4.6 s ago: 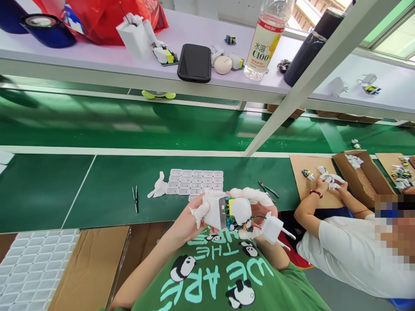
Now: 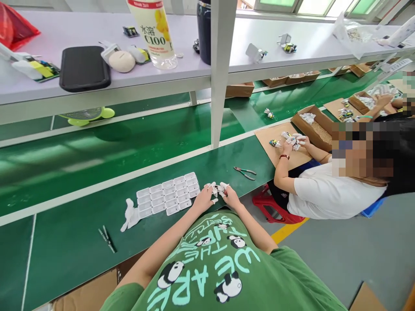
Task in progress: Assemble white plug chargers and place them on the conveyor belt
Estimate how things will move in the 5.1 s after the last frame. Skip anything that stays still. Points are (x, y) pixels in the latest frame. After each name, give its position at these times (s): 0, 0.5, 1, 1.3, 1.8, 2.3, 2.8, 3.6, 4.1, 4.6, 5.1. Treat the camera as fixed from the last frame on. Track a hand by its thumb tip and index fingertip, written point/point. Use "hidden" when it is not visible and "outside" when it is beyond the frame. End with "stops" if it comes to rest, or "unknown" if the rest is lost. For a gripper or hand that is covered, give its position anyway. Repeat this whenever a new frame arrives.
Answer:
white charger housing: (219, 191) (219, 191) (218, 190) (218, 188) (221, 187) (223, 176) stops
circuit board with wired white plug cap: (215, 188) (215, 189) (212, 189) (216, 186) (217, 182) (219, 169) stops
left hand: (212, 200)/(214, 188) (213, 198)/(215, 186) (211, 193)/(211, 188) (209, 194)/(212, 195) (215, 183)/(215, 185) (186, 201)/(184, 192) (182, 210)/(180, 201) (184, 208)/(184, 199) (185, 209)/(184, 199) (185, 207)/(185, 198) (187, 208)/(188, 205)
right hand: (222, 194)/(221, 191) (225, 195)/(221, 189) (224, 193)/(222, 189) (223, 194)/(222, 190) (220, 192)/(217, 188) (225, 176)/(224, 173) (226, 181)/(225, 173) (227, 181)/(227, 178) (228, 180)/(227, 179) (228, 180)/(226, 177) (224, 177)/(223, 174)

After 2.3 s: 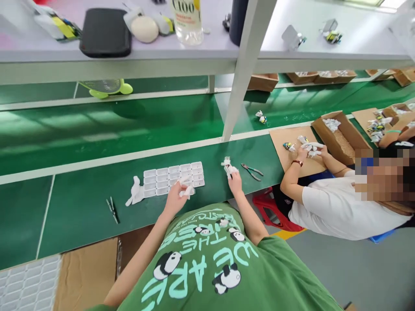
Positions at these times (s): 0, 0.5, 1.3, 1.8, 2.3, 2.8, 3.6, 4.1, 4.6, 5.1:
white charger housing: (230, 171) (232, 170) (232, 170) (233, 171) (233, 171) (231, 169) (198, 185) (197, 178) (229, 169) (212, 169)
circuit board with wired white plug cap: (226, 163) (225, 167) (226, 167) (226, 168) (226, 167) (225, 165) (197, 158) (194, 150) (228, 161) (214, 158)
left hand: (190, 189)/(189, 180) (185, 197)/(184, 187) (187, 195)/(188, 187) (188, 196)/(188, 186) (188, 195)/(189, 186) (190, 196)/(191, 193) (206, 199)/(194, 161) (197, 197)/(193, 172) (175, 208)/(183, 197) (193, 197)/(185, 172)
right hand: (232, 170)/(231, 168) (231, 176)/(232, 168) (233, 176)/(233, 173) (233, 176)/(233, 174) (233, 175)/(232, 172) (230, 172)/(230, 169) (205, 178)/(200, 179) (204, 176)/(201, 169) (225, 176)/(227, 170) (216, 169)/(215, 167)

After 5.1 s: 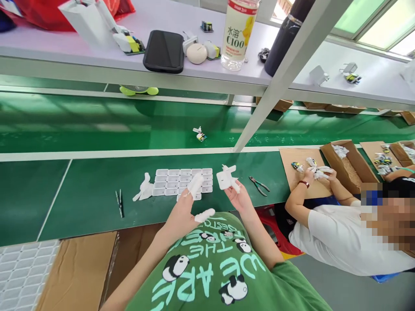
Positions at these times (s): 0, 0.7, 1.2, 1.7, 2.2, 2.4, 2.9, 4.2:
white charger housing: (224, 180) (204, 204) (188, 210) (170, 201) (177, 204) (183, 206) (191, 207) (200, 206)
circuit board with wired white plug cap: (228, 169) (216, 177) (165, 221) (150, 211) (159, 214) (165, 216) (173, 216) (180, 213)
left hand: (208, 206)/(204, 180) (205, 226)/(198, 193) (177, 216)/(185, 202) (163, 212)/(170, 202) (168, 215)/(170, 219) (171, 217)/(173, 223) (176, 220)/(177, 228) (181, 218)/(182, 219)
right hand: (229, 181)/(227, 178) (210, 210)/(208, 194) (183, 227)/(189, 200) (168, 215)/(156, 195) (174, 218)/(166, 199) (180, 218)/(170, 201) (188, 223)/(183, 200) (196, 221)/(182, 202)

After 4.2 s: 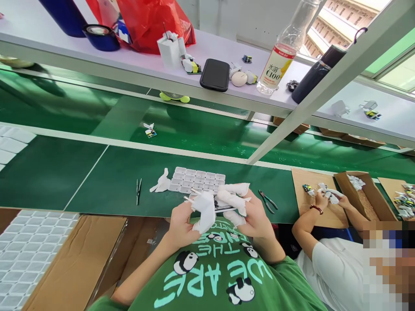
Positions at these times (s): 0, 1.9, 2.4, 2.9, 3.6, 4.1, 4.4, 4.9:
white charger housing: (224, 204) (24, 105) stops
circuit board with wired white plug cap: (206, 207) (7, 88) stops
left hand: (206, 213)/(205, 214) (155, 212)/(155, 205) (173, 206)/(172, 199) (157, 203)/(158, 197) (95, 164)/(135, 157) unknown
right hand: (222, 216)/(216, 196) (219, 153)/(227, 148) unknown

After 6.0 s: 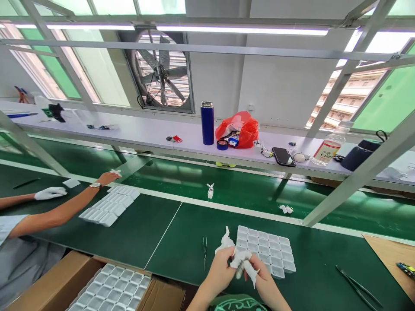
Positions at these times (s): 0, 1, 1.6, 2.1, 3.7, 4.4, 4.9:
white charger housing: hidden hidden hidden hidden (232, 259) (239, 262) (243, 262)
circuit board with wired white plug cap: (286, 209) (286, 209) (286, 209) (259, 188) (250, 198) (261, 232) (266, 252)
left hand: (241, 259)/(237, 268) (233, 270)/(233, 277) (223, 270)/(227, 266) unknown
right hand: (242, 264)/(236, 270) (238, 268)/(234, 270) (257, 223)/(255, 217) (247, 207)/(248, 206) (260, 216)/(261, 219) (274, 255)/(261, 242) (279, 270)/(262, 252)

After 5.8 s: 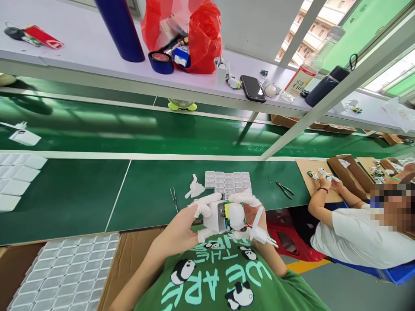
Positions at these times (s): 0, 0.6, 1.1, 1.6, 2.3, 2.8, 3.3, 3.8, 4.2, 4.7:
white charger housing: (215, 216) (211, 221) (212, 221) (213, 222) (216, 224) (207, 200) (208, 202) (210, 202) (209, 197) (212, 202)
circuit board with wired white plug cap: (243, 220) (235, 224) (235, 225) (235, 225) (227, 234) (203, 196) (203, 199) (204, 198) (203, 193) (205, 197)
left hand: (211, 224)/(207, 222) (212, 234)/(203, 229) (215, 234)/(203, 226) (212, 230)/(204, 228) (211, 239)/(211, 212) (196, 208)/(192, 197) (197, 204)/(199, 206) (203, 197)/(203, 195) (183, 203)/(182, 197) (172, 216)/(172, 213)
right hand: (237, 241)/(233, 207) (227, 246)/(226, 207) (229, 243)/(227, 206) (229, 241)/(228, 199) (225, 232)/(219, 216) (208, 206)/(206, 198) (208, 206)/(207, 198) (207, 206)/(206, 199) (208, 202)/(206, 197) (212, 209)/(212, 199)

